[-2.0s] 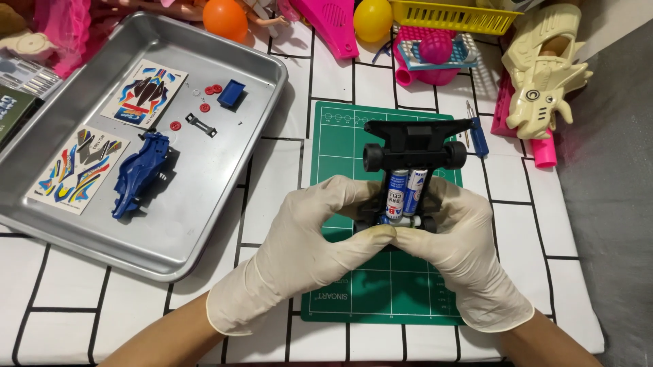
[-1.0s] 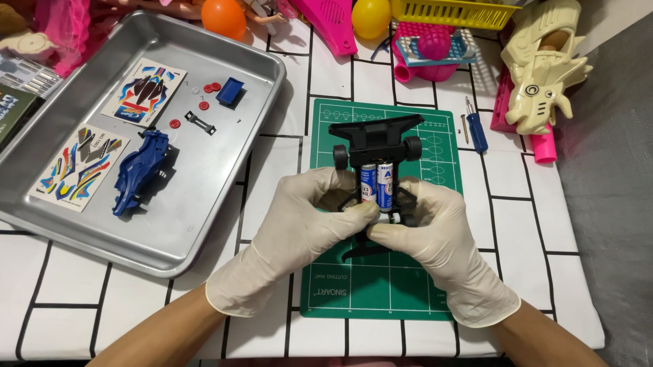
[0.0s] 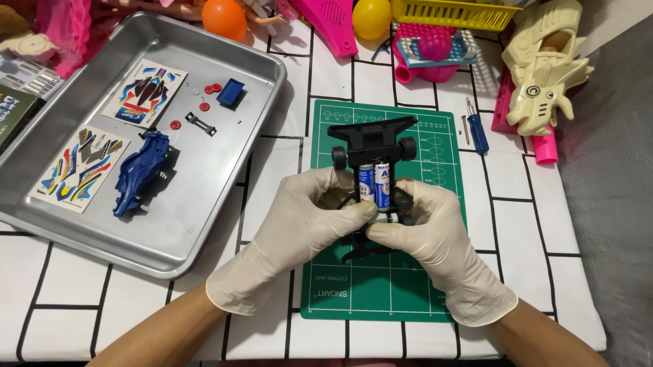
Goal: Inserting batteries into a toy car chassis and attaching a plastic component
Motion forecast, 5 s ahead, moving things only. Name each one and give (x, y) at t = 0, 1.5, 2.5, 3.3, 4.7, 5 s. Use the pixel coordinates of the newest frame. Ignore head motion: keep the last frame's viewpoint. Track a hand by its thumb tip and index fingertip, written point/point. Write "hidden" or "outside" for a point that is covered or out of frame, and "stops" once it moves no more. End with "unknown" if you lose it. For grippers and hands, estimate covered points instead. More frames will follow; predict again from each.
black toy car chassis: (374, 188) (371, 189) (368, 195) (368, 199) (346, 183) (357, 187)
blue and white AA battery with red lettering: (366, 186) (363, 189) (359, 193) (359, 196) (341, 170) (352, 179)
blue and white AA battery: (382, 186) (379, 189) (376, 195) (374, 200) (353, 170) (363, 182)
left hand: (373, 206)/(369, 197) (374, 193)/(359, 163) (367, 199)/(347, 151) (369, 198)/(359, 157) (350, 175)/(352, 181) (354, 190)/(363, 183)
right hand: (365, 229)/(367, 198) (362, 232)/(364, 198) (355, 235)/(353, 204) (351, 241)/(350, 212) (351, 213)/(346, 201) (376, 199)/(373, 167)

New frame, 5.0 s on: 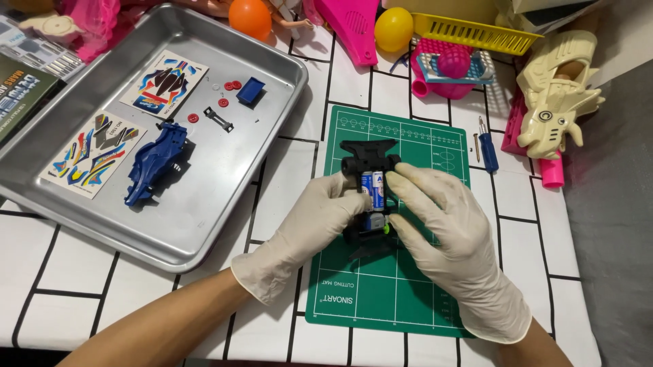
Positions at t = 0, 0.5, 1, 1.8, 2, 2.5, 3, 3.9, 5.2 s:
black toy car chassis: (371, 196) (376, 207) (380, 219) (387, 215) (384, 216) (384, 220) (376, 218) (381, 227) (384, 225)
blue and white AA battery with red lettering: (367, 188) (376, 201) (385, 211) (391, 209) (388, 206) (392, 207) (385, 202) (393, 205) (232, 186)
blue and white AA battery: (379, 191) (389, 205) (397, 220) (410, 215) (406, 214) (387, 200) (376, 196) (384, 215) (208, 212)
left hand: (369, 199)/(377, 192) (379, 212)/(385, 208) (381, 235)/(381, 190) (380, 211)/(356, 149) (373, 210)/(358, 142) (377, 216)/(385, 178) (371, 205)/(368, 186) (394, 231)/(392, 208) (223, 195)/(214, 194)
right hand: (393, 209)/(395, 177) (387, 210)/(385, 180) (401, 212)/(393, 180) (399, 199)/(405, 180) (398, 199)/(401, 177) (405, 194)/(403, 178) (389, 213)/(381, 174) (392, 212)/(405, 174) (450, 172)/(450, 163)

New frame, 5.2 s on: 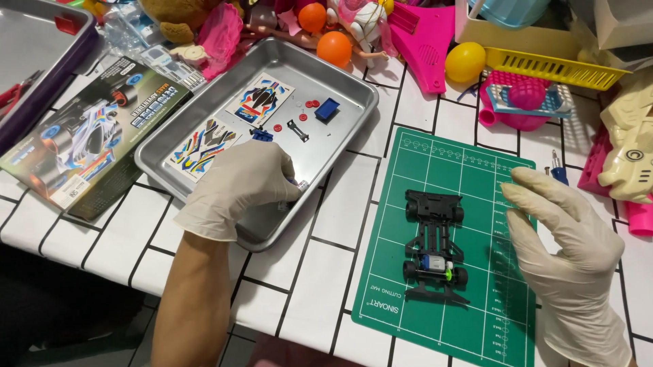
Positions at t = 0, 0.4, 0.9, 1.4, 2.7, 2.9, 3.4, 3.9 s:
blue and white AA battery: (283, 203) (282, 178) stops
small black plastic clip: (298, 131) (298, 131) (298, 145) (409, 194) (436, 226) stops
left hand: (293, 193)/(285, 193) (294, 134)/(298, 111) (278, 144)/(300, 144) (398, 193)/(420, 181) (412, 247)/(436, 214) (411, 246)/(433, 216) (416, 246)/(427, 224) (416, 244)/(433, 227)
right hand: (510, 197)/(511, 188) (514, 199)/(516, 188) (511, 200)/(507, 190) (471, 223)/(467, 210) (453, 235)/(445, 227) stops

